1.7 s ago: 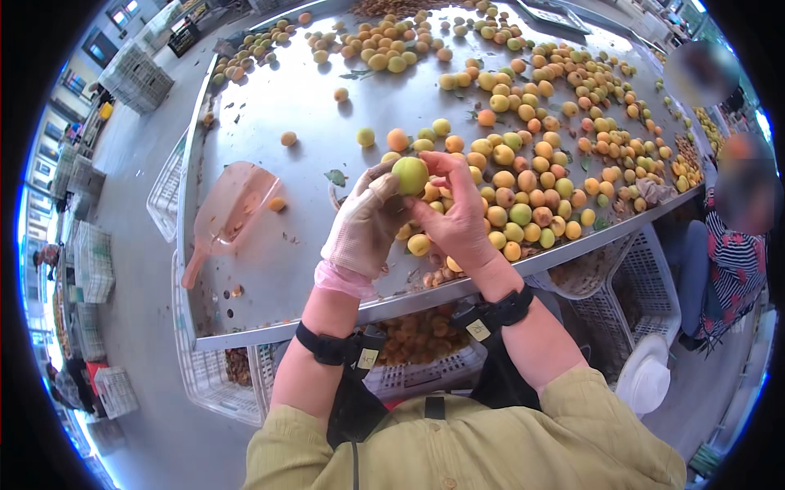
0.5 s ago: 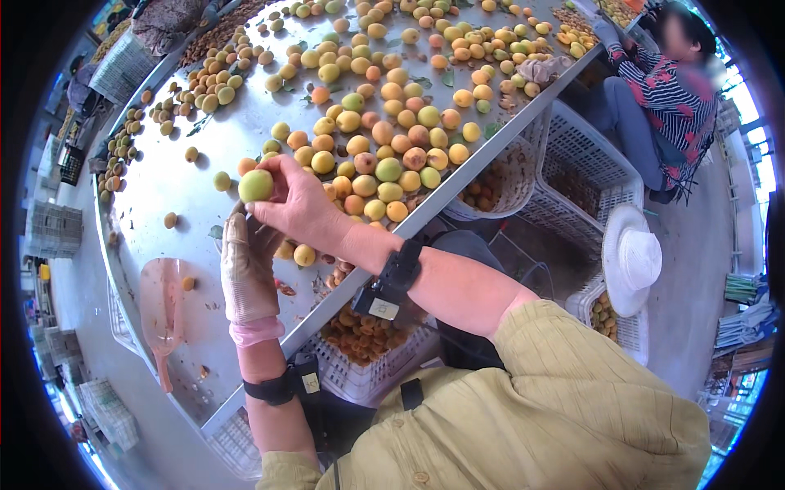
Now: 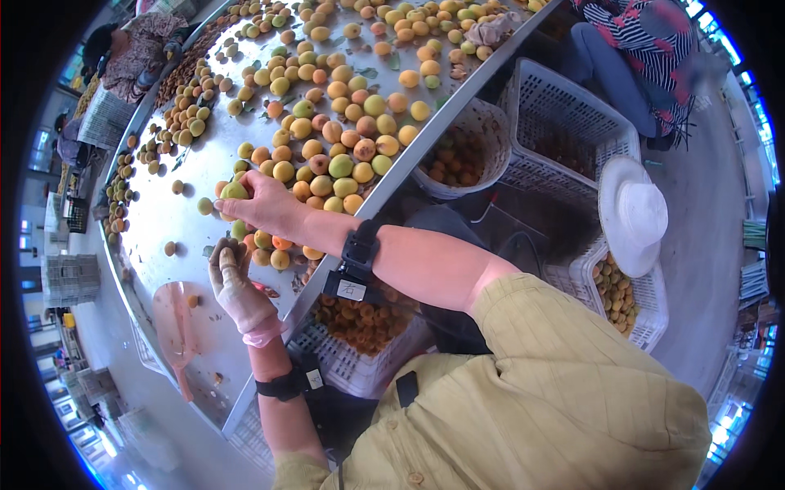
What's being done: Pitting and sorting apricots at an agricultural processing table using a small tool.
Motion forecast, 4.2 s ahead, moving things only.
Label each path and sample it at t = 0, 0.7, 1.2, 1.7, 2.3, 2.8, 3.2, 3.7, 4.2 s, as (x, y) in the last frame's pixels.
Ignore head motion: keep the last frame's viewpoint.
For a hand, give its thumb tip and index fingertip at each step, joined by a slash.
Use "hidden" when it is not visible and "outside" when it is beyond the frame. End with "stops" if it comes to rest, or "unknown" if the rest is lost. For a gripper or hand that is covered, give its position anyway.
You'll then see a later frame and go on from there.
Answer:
green apricot: (234, 194) (216, 182) (251, 169) (315, 207) (375, 283) (388, 314) (392, 314) (385, 324) hidden
left hand: (222, 257)/(226, 243) (250, 283)/(247, 284) (246, 278)/(247, 279) (266, 273)/(262, 273) (247, 328)/(242, 327) (245, 325)/(252, 329) (247, 326)/(251, 329) (249, 328)/(254, 335) (254, 335)/(254, 335)
right hand: (217, 204)/(230, 194) (210, 193)/(222, 188) (246, 176)/(257, 184) (302, 231)/(294, 194) (360, 283)/(364, 262) (399, 316)/(393, 290) (401, 318)/(390, 290) (394, 335)/(386, 303) (400, 329)/(388, 308)

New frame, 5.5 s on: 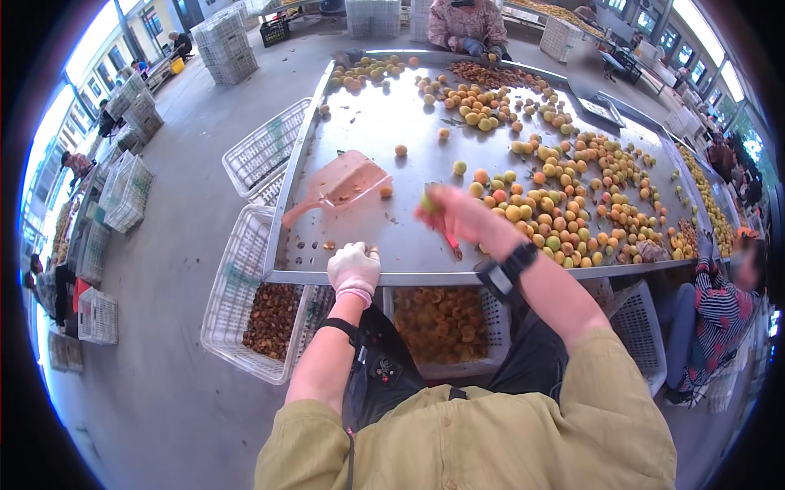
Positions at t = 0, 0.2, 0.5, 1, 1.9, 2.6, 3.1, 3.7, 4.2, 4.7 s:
green apricot: (429, 202) (389, 123) hidden hidden hidden hidden hidden hidden hidden hidden
orange-red apricot: (500, 239) (500, 239) (500, 239) (500, 239) (500, 239) (495, 233) (478, 328) (509, 397) (495, 415) (491, 395)
left hand: (373, 249)/(363, 254) (374, 250)/(364, 254) (374, 248)/(364, 253) (365, 261)/(359, 256) (320, 424)/(318, 424) (305, 409)/(307, 411) (460, 327)/(462, 295) (533, 445)/(529, 357) (526, 434)/(520, 385) (506, 415)/(495, 348)
right hand: (431, 196)/(425, 201) (394, 202)/(390, 205) (445, 356)/(444, 354) (463, 362)/(465, 356) (501, 276)/(501, 267) (497, 244)/(499, 224) (487, 354)/(496, 319) (497, 424)/(506, 386) (491, 439)/(495, 408) (477, 410)/(494, 389)

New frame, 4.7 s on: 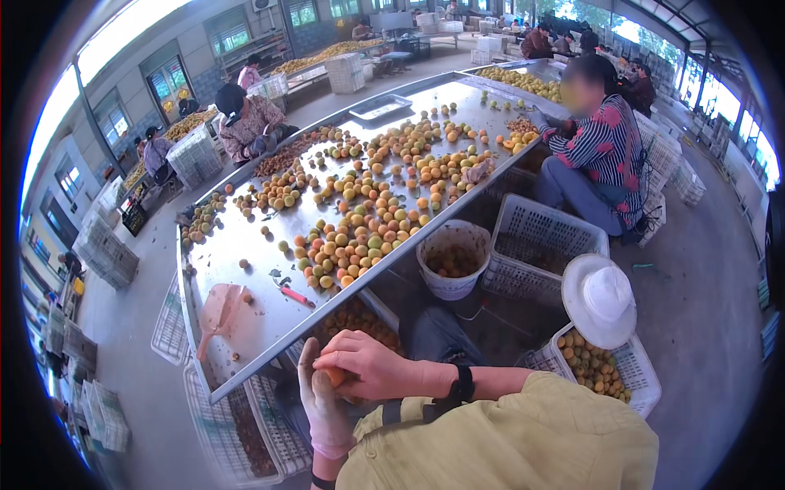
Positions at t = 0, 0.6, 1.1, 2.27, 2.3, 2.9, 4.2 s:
orange-red apricot: (331, 374) (326, 371) (337, 362) (344, 347) (345, 347) (337, 365) (328, 397)
left hand: (315, 376)/(312, 341) (334, 364)/(324, 348) (322, 361)/(316, 337) (333, 354)/(325, 336) (331, 355)/(329, 339) (327, 365)/(336, 342) (271, 388)/(264, 382)
right hand: (334, 391)/(318, 367) (329, 379)/(317, 367) (340, 378)/(327, 351) (341, 358)/(344, 333) (340, 360)/(342, 333) (339, 378)/(332, 353) (332, 418)/(317, 393)

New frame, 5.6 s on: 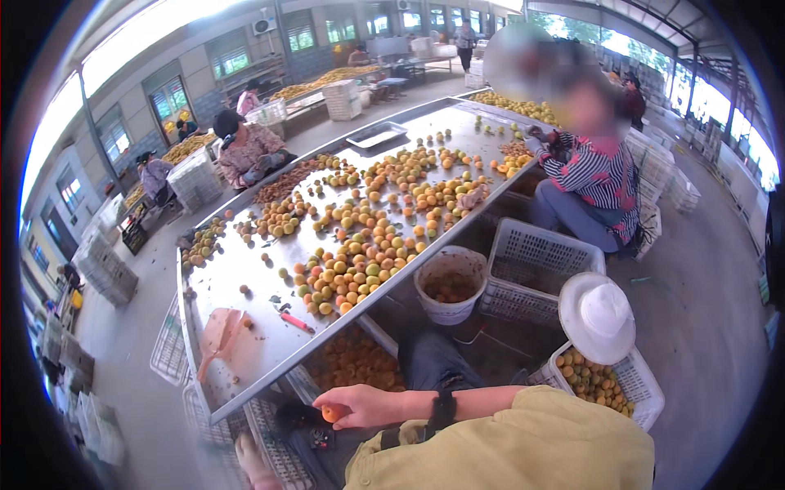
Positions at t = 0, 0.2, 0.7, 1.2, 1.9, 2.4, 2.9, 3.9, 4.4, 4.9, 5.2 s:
orange-red apricot: (332, 413) (333, 410) (345, 398) (352, 389) (354, 376) (349, 387) (349, 378) (366, 370) (350, 373) (353, 373) (354, 380)
left hand: (243, 430)/(244, 425) (295, 371)/(315, 363) (316, 373)/(353, 367) (324, 372)/(357, 369) (343, 371)/(358, 367) (333, 375)/(350, 375) (363, 391)/(342, 349) (383, 382)/(349, 343) (340, 370)/(332, 346) (347, 371)/(337, 349) (350, 373)/(339, 351)
right hand: (338, 429)/(319, 408) (336, 425)/(321, 403) (342, 409)/(337, 396) (348, 393)/(346, 385) (354, 394)/(343, 369) (345, 403)/(337, 378) (336, 392)/(344, 374) (346, 387)/(350, 363) (351, 391)/(334, 358) (355, 390)/(338, 362) (356, 399)/(337, 371)

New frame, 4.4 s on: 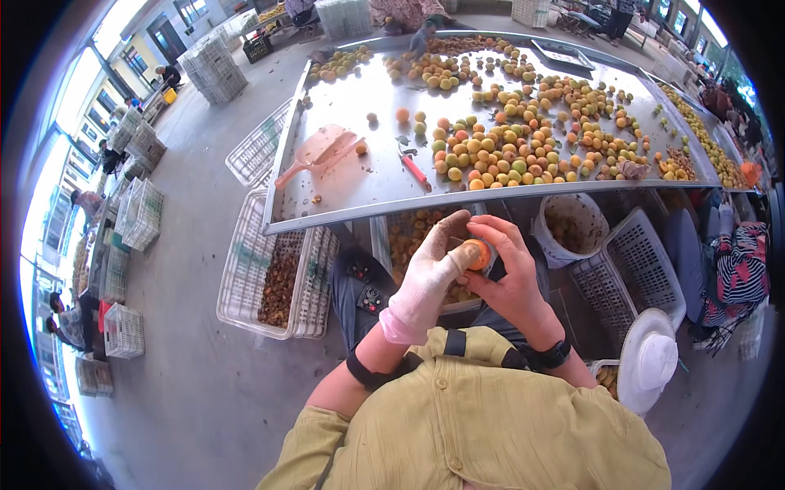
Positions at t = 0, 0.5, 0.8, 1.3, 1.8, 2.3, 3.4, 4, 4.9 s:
orange-red apricot: (475, 254) (474, 255) (471, 264) (480, 264) (483, 274) (493, 259) (475, 262) (468, 259) (469, 274)
left hand: (472, 245)/(466, 215) (477, 250)/(467, 220) (480, 254)/(468, 224) (503, 298)/(478, 220) (515, 292)/(486, 232) (481, 246)/(481, 212) (461, 266)/(476, 219) (498, 261)/(481, 229) (459, 241)/(483, 229)
right hand: (460, 273)/(472, 229) (461, 274)/(468, 235) (457, 284)/(461, 244) (459, 278)/(473, 245) (461, 291)/(470, 255) (465, 278)/(489, 239) (453, 283)/(466, 245) (458, 271)/(456, 244) (448, 287)/(464, 254)

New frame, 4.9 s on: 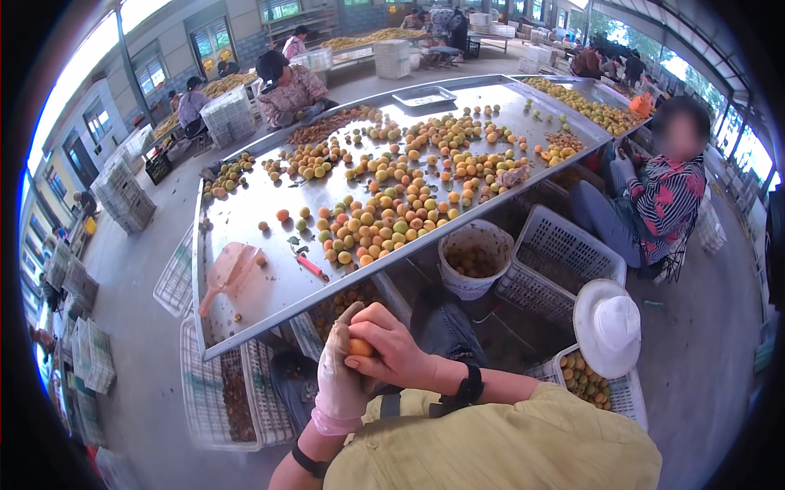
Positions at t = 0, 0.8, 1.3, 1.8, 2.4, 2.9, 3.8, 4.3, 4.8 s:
orange-red apricot: (359, 348) (359, 324) (354, 326) (362, 351) (356, 339) (349, 338) (359, 340) (332, 361) (309, 390)
left hand: (338, 325)/(361, 306) (333, 325)/(346, 297) (349, 333)/(341, 310) (355, 337)/(373, 338) (330, 327)/(358, 311) (322, 319)/(356, 306) (338, 328)/(360, 316) (307, 332)/(335, 333) (281, 371)/(305, 366)
right hand: (345, 365)/(348, 334) (368, 314)/(348, 307) (368, 325)/(359, 302) (368, 349)/(355, 332) (364, 343)/(358, 323) (384, 315)/(373, 300) (362, 352)/(356, 320) (474, 441)/(385, 384) outside

